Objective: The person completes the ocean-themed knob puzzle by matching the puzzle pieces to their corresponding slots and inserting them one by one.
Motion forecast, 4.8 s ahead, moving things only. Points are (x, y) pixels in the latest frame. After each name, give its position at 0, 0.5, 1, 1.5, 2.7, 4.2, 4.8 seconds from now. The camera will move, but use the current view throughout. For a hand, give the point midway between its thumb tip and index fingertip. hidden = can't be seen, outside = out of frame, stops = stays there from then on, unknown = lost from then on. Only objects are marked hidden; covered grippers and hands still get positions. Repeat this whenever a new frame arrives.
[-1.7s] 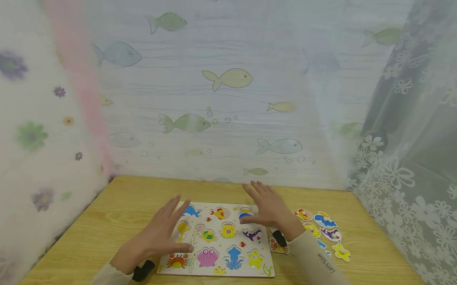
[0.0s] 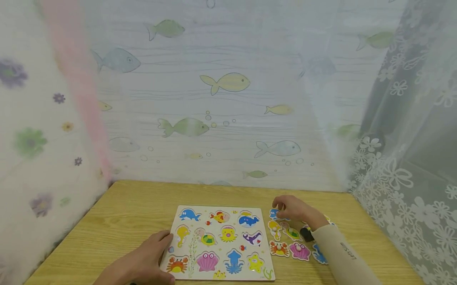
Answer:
light blue dolphin puzzle piece: (276, 214) (276, 214) (275, 214) (266, 210) (220, 210) (186, 215) (184, 216)
right hand: (273, 212) (274, 214) (274, 214) (266, 210) (221, 211) (188, 213) (185, 214)

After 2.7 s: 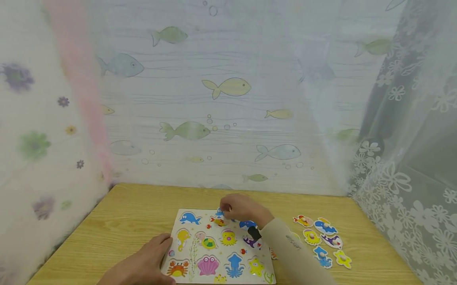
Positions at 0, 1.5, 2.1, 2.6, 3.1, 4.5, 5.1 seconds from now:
light blue dolphin puzzle piece: (221, 213) (187, 217) (185, 219) (185, 219) (189, 218) stops
right hand: (221, 214) (188, 216) (186, 217) (185, 217) (190, 215) (264, 210) (287, 214)

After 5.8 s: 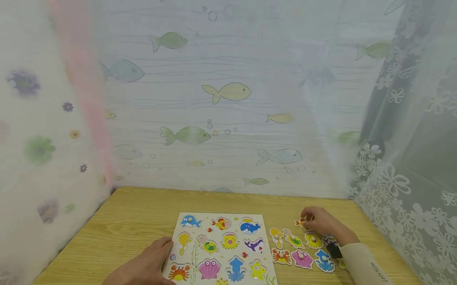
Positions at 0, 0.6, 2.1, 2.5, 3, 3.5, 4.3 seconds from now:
red and yellow fish puzzle piece: (302, 222) (301, 223) (259, 215) (242, 216) (226, 217) (218, 221) (216, 221)
right hand: (300, 222) (301, 224) (259, 214) (243, 216) (227, 217) (219, 220) (217, 222)

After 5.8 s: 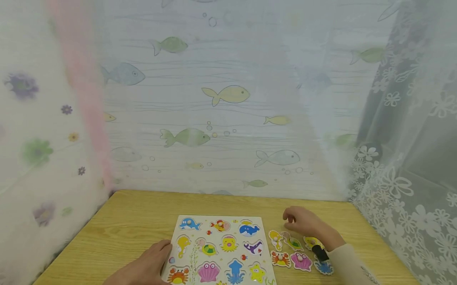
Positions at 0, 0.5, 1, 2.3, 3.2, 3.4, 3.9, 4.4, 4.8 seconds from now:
blue whale puzzle piece: (325, 232) (325, 232) (325, 232) (323, 230) (290, 220) (283, 219) (266, 219) (251, 224) (248, 227)
right hand: (282, 223) (305, 224) (319, 229) (322, 230) (288, 220) (281, 219) (263, 219) (250, 222) (246, 225)

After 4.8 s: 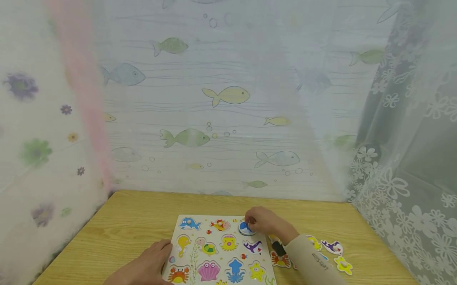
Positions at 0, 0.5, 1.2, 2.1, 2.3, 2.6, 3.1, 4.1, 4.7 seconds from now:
right hand: (245, 225) (244, 227) (244, 227) (259, 223) (267, 224) (273, 227) (271, 236) stops

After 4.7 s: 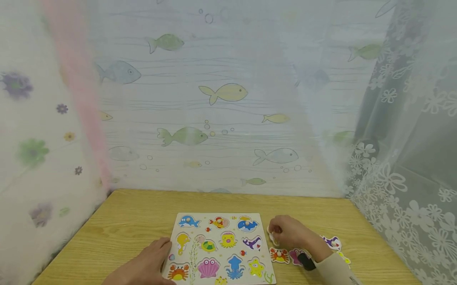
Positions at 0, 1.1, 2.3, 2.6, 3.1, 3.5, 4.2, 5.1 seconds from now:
yellow seahorse puzzle piece: (272, 234) (226, 236) (185, 242) stops
right hand: (269, 233) (224, 235) (183, 242) (180, 242) (176, 243) (177, 242) (189, 235) (260, 227)

